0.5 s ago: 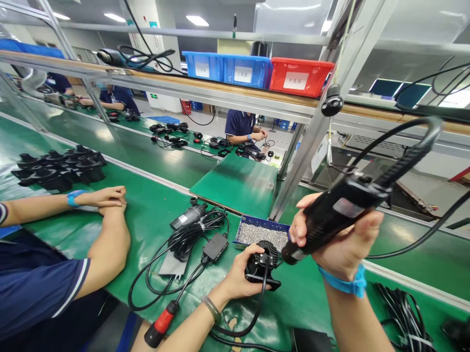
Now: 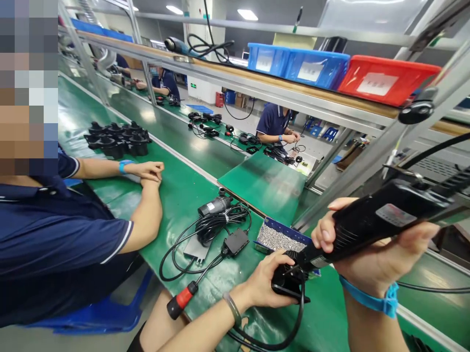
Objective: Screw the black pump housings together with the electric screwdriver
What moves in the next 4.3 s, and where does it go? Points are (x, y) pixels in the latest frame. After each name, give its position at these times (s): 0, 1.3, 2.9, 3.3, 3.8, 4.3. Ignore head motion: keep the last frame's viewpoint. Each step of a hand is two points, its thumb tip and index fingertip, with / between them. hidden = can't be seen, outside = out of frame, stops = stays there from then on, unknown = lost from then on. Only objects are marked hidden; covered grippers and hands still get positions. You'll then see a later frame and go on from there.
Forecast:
black electric screwdriver: (371, 220) (361, 211) (451, 235) (438, 245) (405, 240) (429, 249)
black pump housing with cable: (290, 279) (294, 277) (293, 266) (288, 267) stops
left hand: (296, 306)/(292, 264) (302, 297)/(297, 267) (303, 283)/(293, 251) (292, 293)/(306, 249) (289, 283)/(298, 252) (289, 284)/(299, 253)
right hand: outside/(334, 209) (464, 206)/(343, 190) outside/(447, 209) outside/(394, 219) outside/(348, 225) outside/(364, 235)

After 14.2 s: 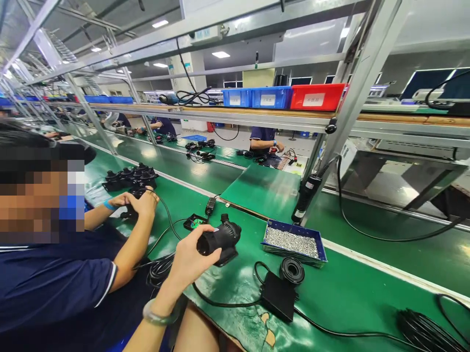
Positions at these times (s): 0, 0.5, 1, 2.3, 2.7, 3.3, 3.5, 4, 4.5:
black pump housing with cable: (220, 242) (284, 266) (288, 264) hidden (288, 257) stops
left hand: (218, 247)/(215, 232) (286, 264)/(287, 253) (300, 247)/(290, 247) unknown

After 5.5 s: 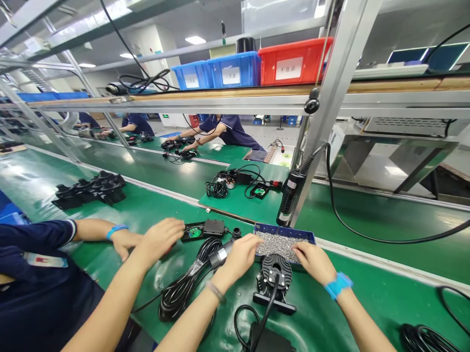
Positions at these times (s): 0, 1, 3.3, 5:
black electric screwdriver: (291, 196) (291, 196) (291, 196) (334, 231)
left hand: (254, 246)/(263, 247) (273, 243)/(271, 241) (284, 319)/(268, 255) (287, 307)/(271, 262)
right hand: (293, 252)/(292, 254) (290, 261)/(285, 263) (297, 268)/(284, 262) (420, 222)/(298, 224)

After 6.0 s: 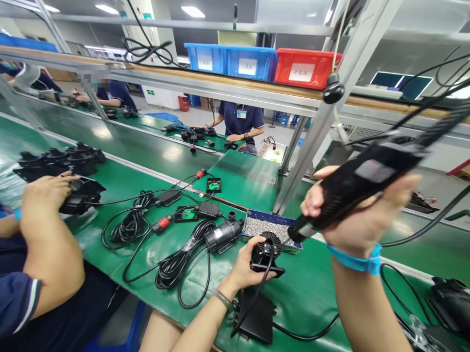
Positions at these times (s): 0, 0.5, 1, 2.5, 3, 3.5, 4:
black electric screwdriver: (352, 188) (301, 187) (286, 187) (269, 187) (305, 190) (348, 192) (339, 194)
black pump housing with cable: (266, 254) (271, 257) (271, 257) (275, 256) (277, 256) (273, 250) (266, 250)
left hand: (274, 276)/(263, 241) (279, 279)/(268, 243) (280, 282)/(268, 243) (280, 273)/(276, 250) (279, 276)/(276, 250) (282, 260)/(271, 221) (274, 268)/(280, 230)
right hand: (436, 169)/(318, 180) (344, 175)/(277, 188) (330, 171)/(269, 191) (287, 176)/(267, 181) unknown

